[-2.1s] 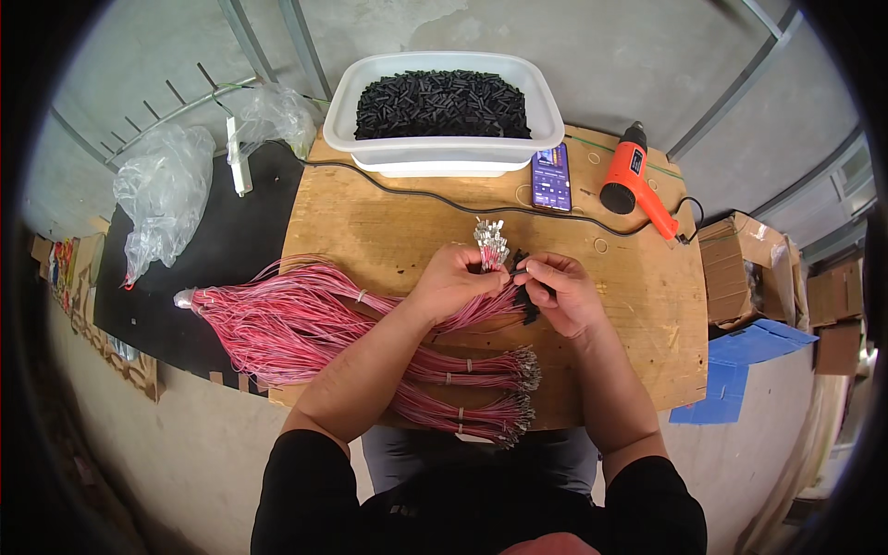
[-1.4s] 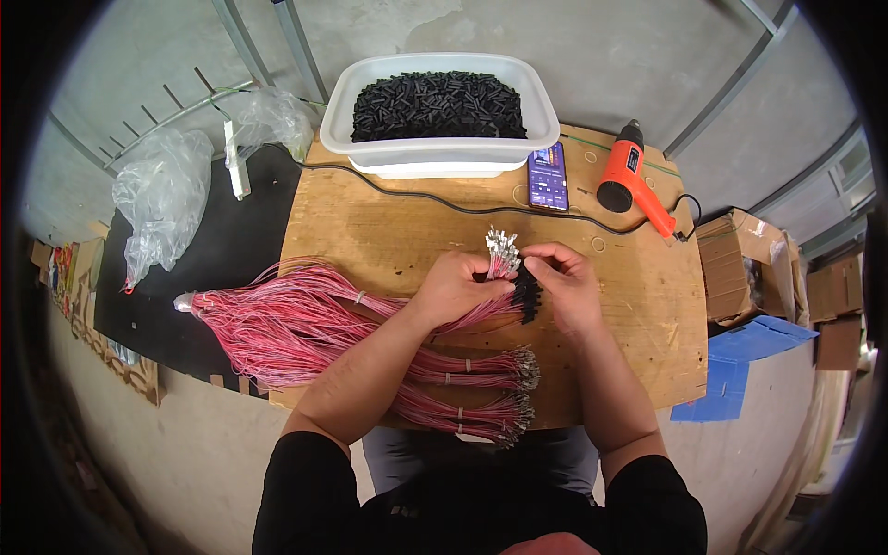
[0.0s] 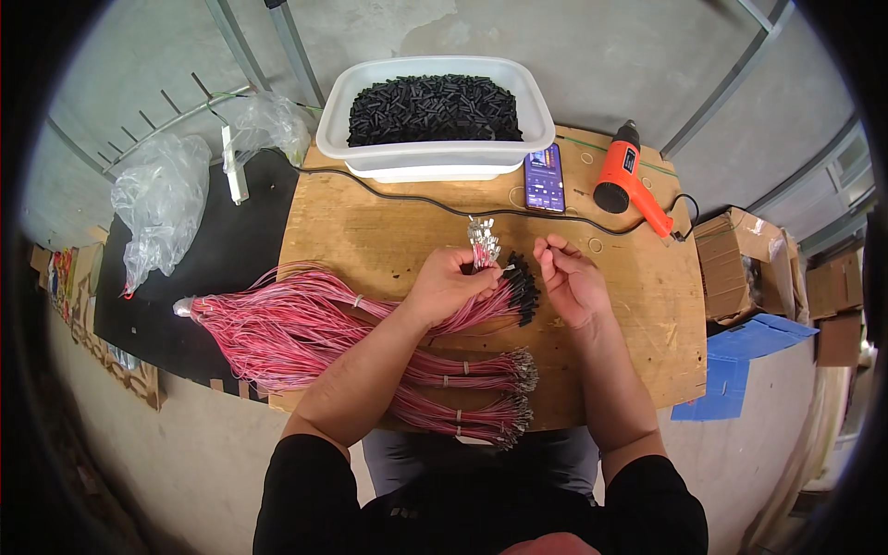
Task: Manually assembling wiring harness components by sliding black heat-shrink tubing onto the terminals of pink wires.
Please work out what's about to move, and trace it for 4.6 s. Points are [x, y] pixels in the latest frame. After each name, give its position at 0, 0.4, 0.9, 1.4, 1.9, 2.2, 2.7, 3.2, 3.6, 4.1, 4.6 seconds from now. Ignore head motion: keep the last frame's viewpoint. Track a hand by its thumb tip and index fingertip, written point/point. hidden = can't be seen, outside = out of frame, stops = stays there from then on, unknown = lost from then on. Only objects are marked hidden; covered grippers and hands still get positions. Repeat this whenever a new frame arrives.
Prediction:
black heat-shrink tube: [549, 247] [553, 248] [534, 254] [518, 263] [518, 267] stops
right hand: [554, 248]/[551, 238] [563, 240]/[548, 241] [543, 254]/[531, 242] [525, 268]/[523, 256] [523, 271]/[522, 260] [525, 272]/[520, 262] [524, 276]/[519, 265] [523, 270]/[519, 256] [520, 272]/[516, 263] [525, 267]/[522, 258] [531, 262]/[521, 264]

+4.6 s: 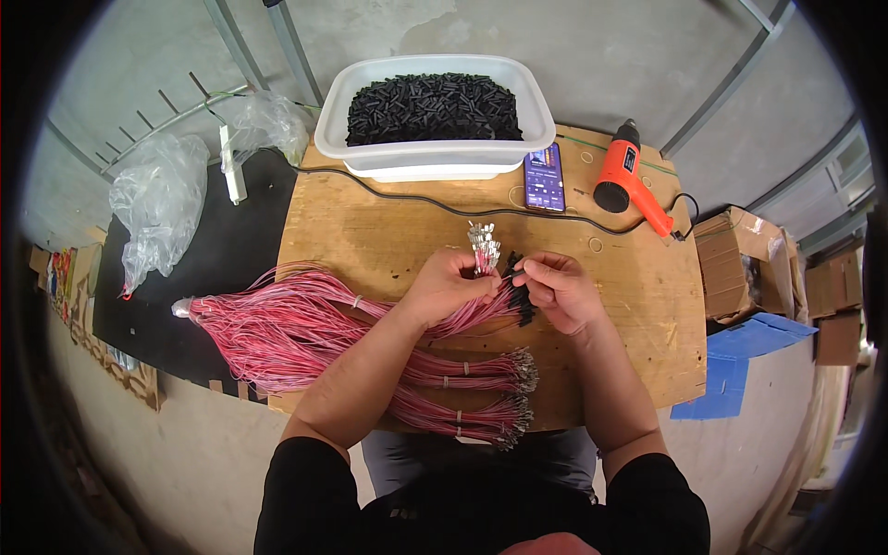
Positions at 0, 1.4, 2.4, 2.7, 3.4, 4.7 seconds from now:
right hand: [531, 262]/[521, 264] [513, 277]/[514, 268] [496, 277]/[501, 273] [498, 274]/[498, 267] [509, 268]/[509, 260] [555, 254]/[557, 243]

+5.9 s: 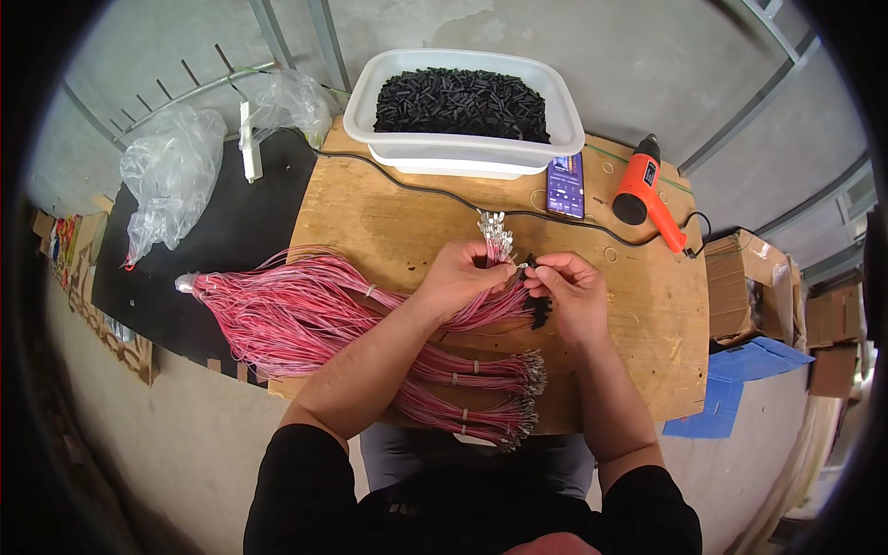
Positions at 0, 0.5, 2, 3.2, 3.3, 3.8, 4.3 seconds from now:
right hand: [542, 268]/[539, 260] [540, 269]/[536, 260] [546, 266]/[541, 261] [548, 265]/[536, 269] [549, 264]/[536, 269] [547, 267]/[535, 269] [564, 253]/[557, 257]

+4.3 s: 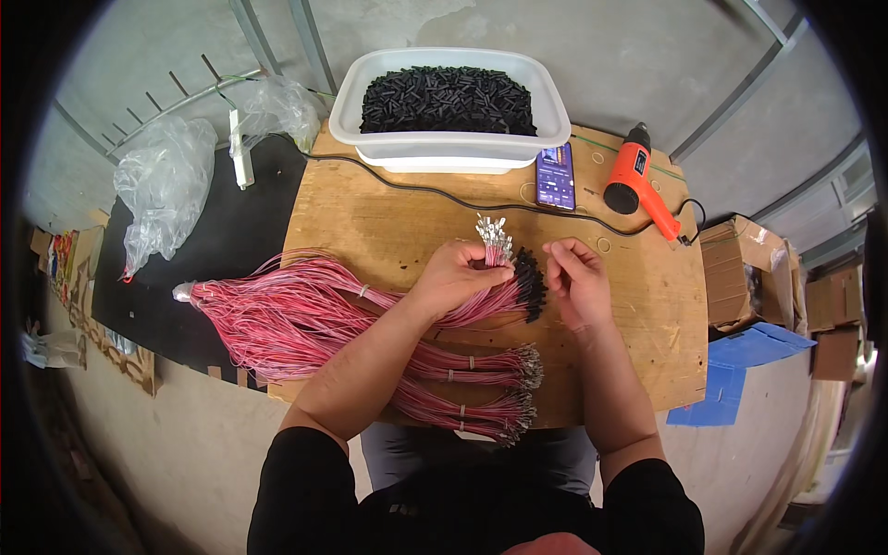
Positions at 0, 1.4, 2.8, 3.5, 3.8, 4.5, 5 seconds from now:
handful of black heat-shrink tubes: hidden [459, 114] [577, 263] [549, 275] [553, 273] stops
right hand: [556, 245]/[548, 250] [441, 118]/[440, 111] [565, 227]/[552, 229] [521, 273]/[516, 270] [526, 269]/[520, 263] [534, 268]/[529, 258] [531, 272]/[528, 263]

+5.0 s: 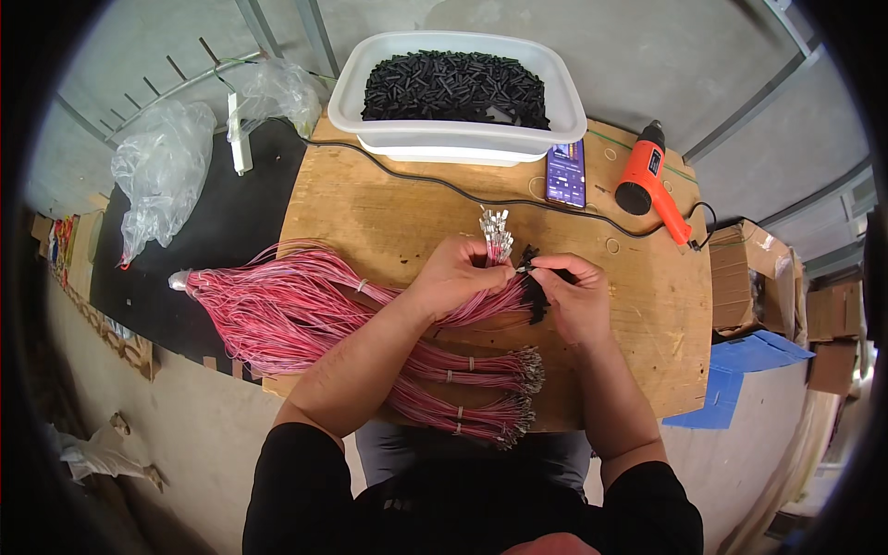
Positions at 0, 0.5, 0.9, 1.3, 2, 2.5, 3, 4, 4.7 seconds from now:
handful of black heat-shrink tubes: [565, 276] [564, 277] [567, 275] [563, 293] [559, 295] [563, 272] [560, 274] [579, 276] [571, 281]
right hand: [538, 272]/[534, 263] [536, 275]/[533, 267] [537, 273]/[536, 264] [551, 261]/[537, 259] [544, 264]/[532, 262] [537, 264]/[533, 261] [534, 269]/[531, 267] [581, 241]/[569, 240] [570, 247]/[562, 244]

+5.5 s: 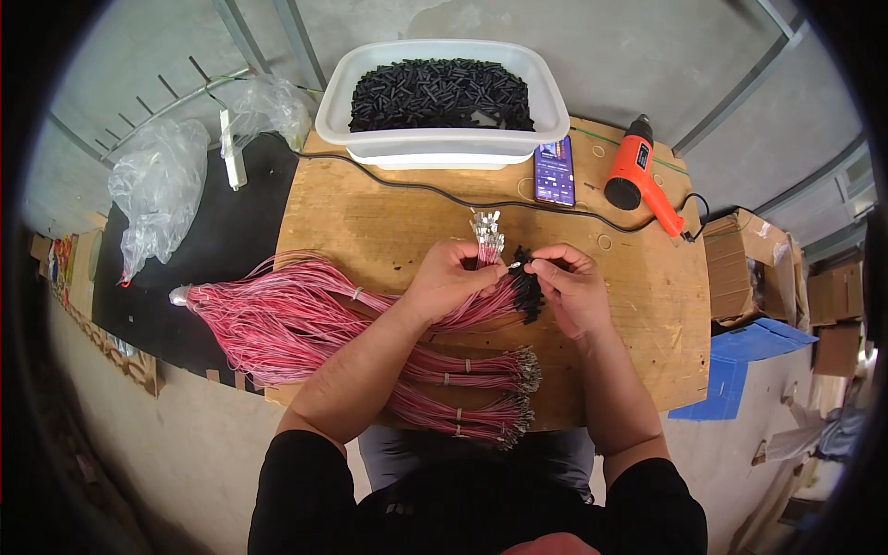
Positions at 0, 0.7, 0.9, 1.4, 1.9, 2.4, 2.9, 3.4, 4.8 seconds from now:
handful of black heat-shrink tubes: [559, 265] [556, 270] [557, 271] [558, 269] [558, 290] [553, 293] [559, 266] [556, 269] [569, 280]
right hand: [537, 262]/[535, 255] [530, 270]/[529, 261] [529, 271]/[529, 262] [532, 268]/[531, 259] [542, 259]/[531, 260] [535, 263]/[526, 264] [537, 262]/[533, 255] [531, 265]/[528, 262] [563, 243]/[557, 237]

